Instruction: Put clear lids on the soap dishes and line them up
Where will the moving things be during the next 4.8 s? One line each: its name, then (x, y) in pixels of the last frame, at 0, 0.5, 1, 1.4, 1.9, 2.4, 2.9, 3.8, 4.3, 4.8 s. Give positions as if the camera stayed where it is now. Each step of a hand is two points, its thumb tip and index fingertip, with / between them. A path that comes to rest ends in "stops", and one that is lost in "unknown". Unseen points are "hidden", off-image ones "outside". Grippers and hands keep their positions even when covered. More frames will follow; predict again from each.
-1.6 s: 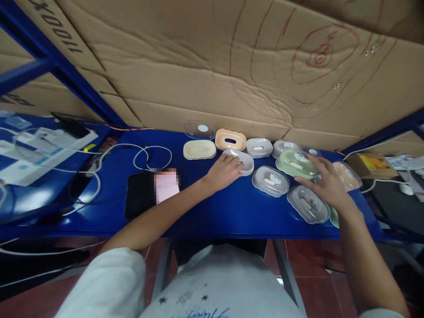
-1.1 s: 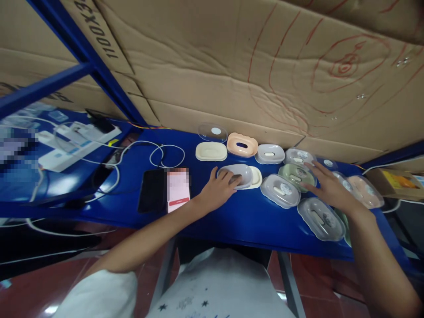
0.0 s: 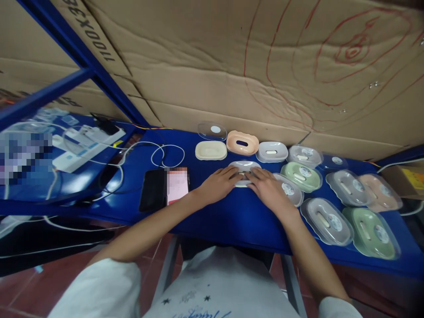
gray soap dish: (244, 173) (240, 172) (225, 186) (222, 186) (219, 184) (219, 183) (185, 138) (190, 142) stops
clear lid with sticker: (212, 131) (212, 131) (214, 142) (221, 182) (220, 181) (221, 180) (186, 134) (190, 138) stops
peach soap dish: (242, 143) (242, 143) (242, 143) (242, 143) (242, 143) (242, 143) (240, 148) (238, 196) (232, 195) (230, 198)
cream soap dish base: (211, 150) (211, 150) (211, 150) (211, 150) (211, 150) (211, 150) (211, 150) (214, 171) (226, 211) (228, 211)
left hand: (234, 184)/(243, 177) (216, 145)/(219, 132) (206, 149)/(207, 148) (213, 195)/(218, 188) (213, 196)/(215, 180) (217, 195)/(219, 176) (186, 149)/(176, 132) (211, 182)/(218, 180) (223, 213)/(229, 197) (221, 213)/(228, 202)
right hand: (248, 184)/(244, 173) (248, 184)/(237, 174) (235, 197)/(235, 173) (232, 199)/(226, 181) (232, 198)/(220, 186) (232, 195)/(225, 178) (244, 157)/(240, 156) (237, 216)/(229, 200) (235, 215)/(225, 201) (235, 216)/(223, 207)

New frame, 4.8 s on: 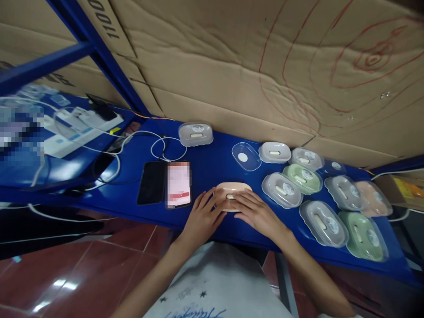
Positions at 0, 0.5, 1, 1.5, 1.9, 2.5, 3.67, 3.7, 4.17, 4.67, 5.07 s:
peach soap dish: (233, 196) (224, 199) (226, 200) (225, 201) (226, 166) (223, 144) stops
clear lid with sticker: (246, 156) (240, 160) (230, 194) (224, 197) (226, 163) (223, 141) stops
gray soap dish: (275, 152) (275, 152) (275, 152) (275, 152) (275, 152) (236, 171) (243, 191) (243, 190) (259, 164) stops
cream soap dish base: hidden hidden hidden hidden hidden hidden (241, 206) (241, 205) (231, 206) (233, 203) (238, 204)
clear lid with sticker: (335, 167) (335, 167) (335, 167) (335, 167) (335, 167) (335, 167) (335, 167) (335, 167) (333, 166) (332, 165) (342, 156)
left hand: (222, 211)/(230, 200) (218, 214)/(220, 200) (221, 216)/(228, 201) (216, 217)/(220, 210) (217, 185)/(224, 171) (226, 193)/(229, 175) (234, 206)/(235, 187) (233, 207)/(234, 186) (220, 218)/(222, 216) (223, 215)/(225, 214) (231, 216)/(237, 211)
right hand: (237, 215)/(226, 205) (247, 169)/(243, 169) (250, 183)/(244, 177) (236, 216)/(227, 198) (251, 178)/(249, 163) (236, 188)/(232, 173) (248, 202)/(240, 192) (248, 201)/(240, 191) (324, 167)/(313, 159) (327, 170)/(324, 158) (326, 165)/(337, 144)

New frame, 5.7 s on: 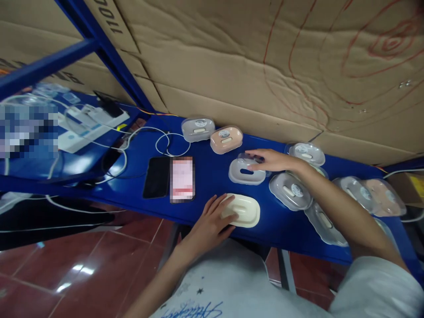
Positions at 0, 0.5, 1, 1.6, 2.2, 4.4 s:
gray soap dish: (247, 171) (243, 176) (243, 205) (243, 200) (241, 206) (248, 163)
cream soap dish base: (240, 210) (239, 210) (241, 223) hidden hidden hidden
clear lid with sticker: (250, 160) (261, 151) (261, 151) (262, 151) (243, 169) (248, 157)
left hand: (232, 224)/(239, 218) (234, 225)/(239, 207) (231, 219)/(238, 211) (233, 217)/(240, 209) (233, 194)/(241, 177) unknown
right hand: (248, 167)/(244, 149) (249, 186)/(244, 176) (251, 227)/(244, 218) (249, 164)/(257, 152) (247, 188)/(244, 169) (262, 179)/(246, 159)

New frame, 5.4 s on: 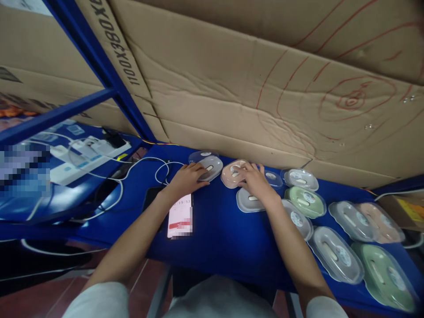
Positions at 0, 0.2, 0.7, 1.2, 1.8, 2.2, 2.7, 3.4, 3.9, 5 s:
peach soap dish: (235, 174) (235, 177) (237, 186) (239, 178) (242, 180) stops
clear lid with sticker: (236, 170) (238, 168) (243, 164) stops
gray soap dish: (252, 199) (252, 199) (252, 199) (252, 199) (252, 199) (251, 212) (247, 210) (230, 208) (227, 207) (223, 205)
cream soap dish base: hidden hidden hidden hidden hidden hidden (255, 225) (255, 225) (255, 225) (248, 220)
gray soap dish: (297, 221) (297, 221) (297, 221) (297, 221) (297, 221) (297, 221) (284, 227) (286, 230) (285, 230) (280, 224)
clear lid with sticker: (297, 218) (297, 218) (297, 218) (297, 218) (289, 212) (287, 212) (279, 207) (269, 200) stops
left hand: (209, 181)/(209, 173) (208, 178)/(209, 173) (207, 177)/(213, 173) (207, 173)/(209, 170) (222, 217)/(233, 202) (247, 229)/(256, 217) (241, 220)/(252, 213) (228, 260)/(243, 252) (244, 235)/(252, 229) (240, 236)/(246, 231)
right hand: (240, 181)/(232, 166) (237, 177)/(236, 166) (241, 188)/(234, 181) (238, 182)/(237, 184) (293, 223)/(281, 212) (291, 234)/(286, 223) (284, 228)/(283, 211) (299, 294)/(285, 286) (291, 248)/(283, 234) (310, 211)/(307, 193)

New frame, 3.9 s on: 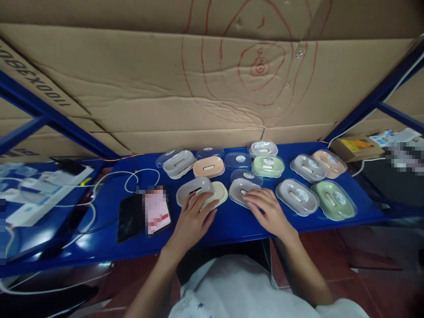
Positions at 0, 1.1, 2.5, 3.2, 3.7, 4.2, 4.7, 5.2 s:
gray soap dish: (194, 192) (193, 192) (194, 192) (195, 192) (191, 190) (178, 184) (178, 177) (184, 175)
cream soap dish base: (214, 195) (214, 196) (213, 196) (214, 195) (214, 198) (212, 176) (206, 172) (227, 149)
clear lid with sticker: (263, 148) (263, 148) (262, 146) (266, 139) (261, 139) (257, 140) stops
left hand: (213, 209)/(219, 202) (213, 212)/(218, 206) (215, 211)/(220, 207) (211, 212)/(217, 209) (214, 212)/(218, 207) (215, 190)/(219, 184) (197, 187)/(192, 170) (203, 176)/(204, 170)
right hand: (250, 204)/(242, 196) (269, 172)/(264, 159) (269, 155)/(263, 145) (274, 146)/(270, 143) (268, 159)/(263, 154) (261, 150)/(259, 151) (217, 183)/(202, 169) (230, 155)/(227, 151)

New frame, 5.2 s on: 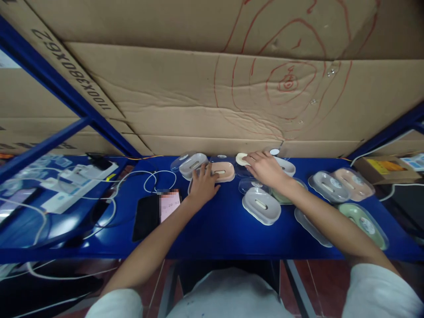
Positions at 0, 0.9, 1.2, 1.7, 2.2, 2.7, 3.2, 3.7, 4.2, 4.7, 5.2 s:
green soap dish: (288, 192) (288, 192) (288, 192) (288, 192) (288, 192) (288, 192) (287, 187) (275, 182) (263, 170) (272, 190) (272, 190)
clear lid with sticker: hidden hidden hidden hidden hidden (288, 179) (302, 160) stops
peach soap dish: (222, 171) (240, 163) (238, 168) (243, 161) (240, 152) (250, 156) stops
cream soap dish base: hidden (242, 172) (244, 169) (247, 166) (249, 163) (267, 164) stops
gray soap dish: (200, 180) (213, 172) stops
gray soap dish: (261, 206) (261, 206) (261, 206) (261, 206) (261, 206) (264, 205) (263, 206) (245, 174) (238, 184) stops
cream soap dish base: (259, 219) (259, 219) (259, 219) (259, 219) (259, 219) (259, 219) (259, 219) (259, 219) (256, 218) (235, 164) (219, 158)
left hand: (217, 183)/(219, 177) (233, 164)/(233, 168) (240, 161)/(236, 164) (247, 166)/(243, 167) (239, 158)/(235, 157) (258, 209)/(259, 208) (258, 216)/(264, 214) (242, 187)/(253, 180) (255, 235)/(260, 227) (233, 177)/(237, 173) (272, 235)/(278, 223)
right hand: (248, 165)/(244, 161) (250, 174)/(238, 158) (245, 164)/(234, 153) (249, 159)/(236, 149) (253, 162)/(244, 154) (288, 192)/(286, 191) (290, 203)/(280, 191) (280, 186)/(277, 186) (274, 177)/(267, 171) (277, 166)/(271, 164) (302, 221)/(306, 201)

